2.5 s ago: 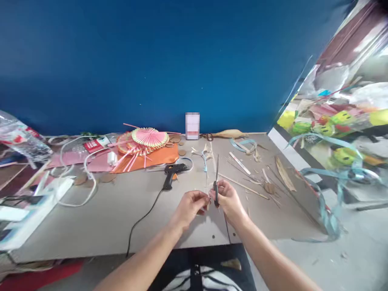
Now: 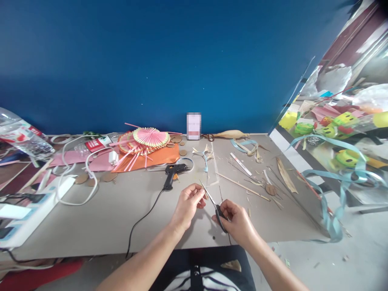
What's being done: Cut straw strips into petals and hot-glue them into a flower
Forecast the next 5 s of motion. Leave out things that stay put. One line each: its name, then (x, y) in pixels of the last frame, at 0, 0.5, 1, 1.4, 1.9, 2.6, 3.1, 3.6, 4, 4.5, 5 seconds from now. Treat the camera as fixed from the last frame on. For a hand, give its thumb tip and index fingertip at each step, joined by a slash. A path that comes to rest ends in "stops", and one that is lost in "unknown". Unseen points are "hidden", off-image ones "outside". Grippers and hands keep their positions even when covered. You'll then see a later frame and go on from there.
black-handled scissors: (216, 207) (226, 185) (227, 181) (228, 182) (229, 188) (250, 168) (249, 175) (215, 201) (216, 201) (223, 205) (226, 209)
small straw piece: (202, 184) (219, 202) (219, 201) (218, 202) (218, 206) hidden hidden hidden hidden hidden hidden
small straw piece: (215, 184) (215, 184) (215, 184) (215, 184) (215, 184) (215, 177) (212, 176) (199, 177) (201, 181) (201, 184) (204, 190)
left hand: (206, 189)/(205, 195) (212, 192)/(210, 198) (213, 201)/(211, 204) (214, 208)/(209, 204) (212, 204)/(210, 209) (217, 184)/(216, 184) (216, 180)/(214, 177) (200, 177)/(199, 179) (202, 182)/(201, 185) (200, 191)/(203, 189) (203, 196)/(205, 197)
right hand: (214, 217)/(224, 217) (218, 196)/(222, 193) (218, 189)/(225, 189) (219, 189)/(225, 190) (221, 196)/(227, 196) (249, 175)/(251, 174) (243, 178)/(249, 179) (214, 210)/(218, 210) (214, 210)/(219, 211) (223, 213)/(230, 214) (224, 218)/(233, 217)

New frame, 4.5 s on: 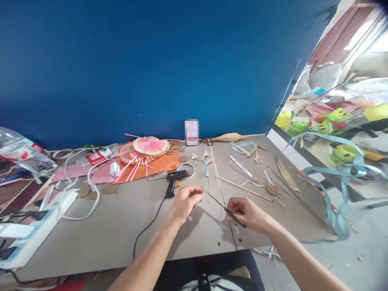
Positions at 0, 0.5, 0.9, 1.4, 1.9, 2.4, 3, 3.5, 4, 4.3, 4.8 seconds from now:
black-handled scissors: (226, 209) (229, 213) (226, 207) (218, 217) (217, 214) (217, 214) (225, 191) (221, 187) (219, 188) (208, 212) (224, 192)
small straw piece: (202, 189) (205, 195) (200, 189) (201, 187) (204, 190) (204, 191) (215, 206) (211, 203) (212, 203) (208, 205) (205, 191)
left hand: (201, 196)/(205, 194) (205, 201)/(207, 202) (201, 190)/(200, 191) (197, 190)/(196, 189) (202, 193)/(200, 192) (202, 194)/(201, 192) (212, 209)/(214, 207) (207, 197)/(209, 205) (212, 206)/(209, 209) (209, 200)/(212, 208) (207, 195)/(208, 200)
right hand: (226, 218)/(233, 218) (228, 222)/(237, 221) (226, 214)/(231, 220) (213, 224)/(221, 226) (212, 220)/(220, 223) (212, 220)/(220, 224) (219, 201)/(222, 201) (214, 197)/(223, 195) (215, 197)/(222, 194) (221, 209)/(215, 209) (218, 201)/(223, 198)

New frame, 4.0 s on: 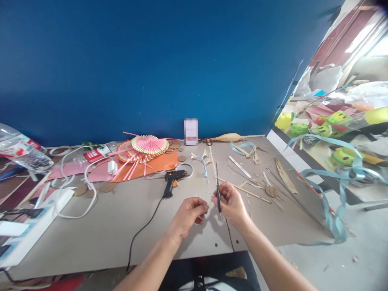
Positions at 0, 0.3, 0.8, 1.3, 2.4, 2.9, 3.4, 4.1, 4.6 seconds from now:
black-handled scissors: (218, 189) (206, 213) (223, 193) (218, 192) (215, 207) (216, 210) (217, 211) (220, 212) (221, 214)
small straw piece: (210, 204) (205, 206) (203, 192) (208, 198) (198, 188) (198, 187) (200, 187) (201, 190) (201, 190)
left hand: (210, 207)/(207, 210) (207, 201)/(210, 209) (205, 196)/(206, 201) (210, 198)/(209, 202) (200, 191)/(200, 194) (201, 191)/(200, 194) (202, 191)/(201, 194) (203, 190)/(202, 193) (203, 192)/(202, 197)
right hand: (213, 198)/(220, 195) (219, 210)/(213, 210) (216, 202)/(221, 199) (207, 201)/(219, 199) (212, 217)/(217, 214) (214, 221)/(224, 219) (216, 222)/(226, 222) (219, 223)/(229, 223) (219, 223)/(230, 223)

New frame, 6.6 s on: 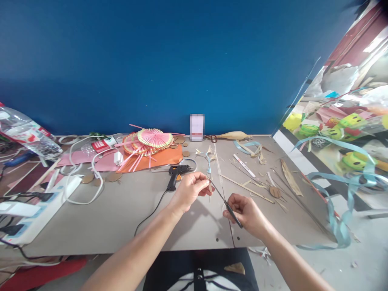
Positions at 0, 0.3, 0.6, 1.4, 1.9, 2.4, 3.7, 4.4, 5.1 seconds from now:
small straw piece: (209, 179) (209, 179) (210, 179) (210, 183) (211, 185) (206, 178) (205, 177) (202, 179) (201, 181)
left hand: (210, 181)/(210, 186) (211, 181)/(209, 185) (210, 181)/(209, 185) (212, 186)/(208, 188) (212, 187)/(209, 190) (208, 179)/(206, 181) (205, 176)/(209, 178) (208, 180)/(210, 183) (207, 183)/(209, 185)
right hand: (222, 212)/(231, 213) (221, 214)/(231, 212) (226, 211)/(232, 212) (231, 214)/(235, 216) (232, 216)/(237, 216) (229, 211)/(234, 210) (224, 211)/(232, 212) (223, 216)/(233, 217) (223, 221)/(233, 219)

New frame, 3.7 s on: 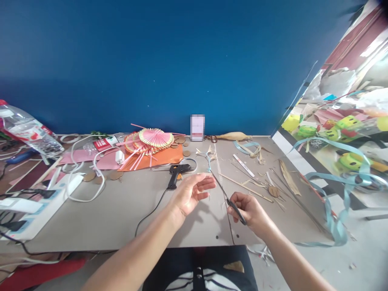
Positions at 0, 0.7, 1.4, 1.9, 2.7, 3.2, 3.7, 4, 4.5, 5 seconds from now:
black-handled scissors: (228, 200) (227, 204) (227, 206) (228, 206) (226, 204) (225, 203) (226, 204) (227, 205) (237, 207) (236, 207)
small straw piece: (206, 175) (203, 177) (202, 179) (202, 180) (205, 181) (208, 181) (208, 181) (208, 182) (206, 185) (206, 186)
left hand: (205, 174)/(210, 176) (209, 178)/(210, 181) (208, 181)/(209, 183) (207, 183)/(209, 184) (209, 181)/(212, 182) (211, 181)/(213, 181) (211, 182)/(214, 181) (212, 182)/(214, 182) (212, 188)/(215, 193) (211, 190)/(213, 195)
right hand: (224, 208)/(232, 210) (223, 213)/(232, 214) (223, 218)/(233, 216) (225, 218)/(235, 217) (223, 213)/(231, 214) (223, 211)/(230, 214) (224, 211)/(231, 214) (225, 211)/(231, 214) (237, 215)/(246, 217) (237, 218)/(246, 217)

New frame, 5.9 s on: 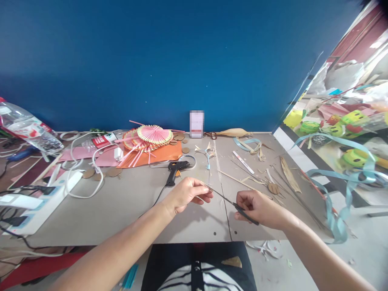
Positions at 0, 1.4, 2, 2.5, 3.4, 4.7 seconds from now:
black-handled scissors: (234, 205) (230, 197) (232, 185) (228, 187) (219, 178) (217, 199)
small straw piece: (205, 188) (206, 190) (211, 190) (213, 193) (212, 195) (197, 175)
left hand: (211, 188)/(212, 194) (211, 189)/(213, 194) (213, 189)/(217, 193) (214, 195)/(216, 202) (212, 198)/(212, 197) (200, 178)/(201, 181)
right hand: (233, 216)/(246, 211) (228, 205)/(234, 206) (221, 196)/(228, 191) (215, 194)/(226, 193) (214, 193)/(219, 186) (214, 208)/(223, 208)

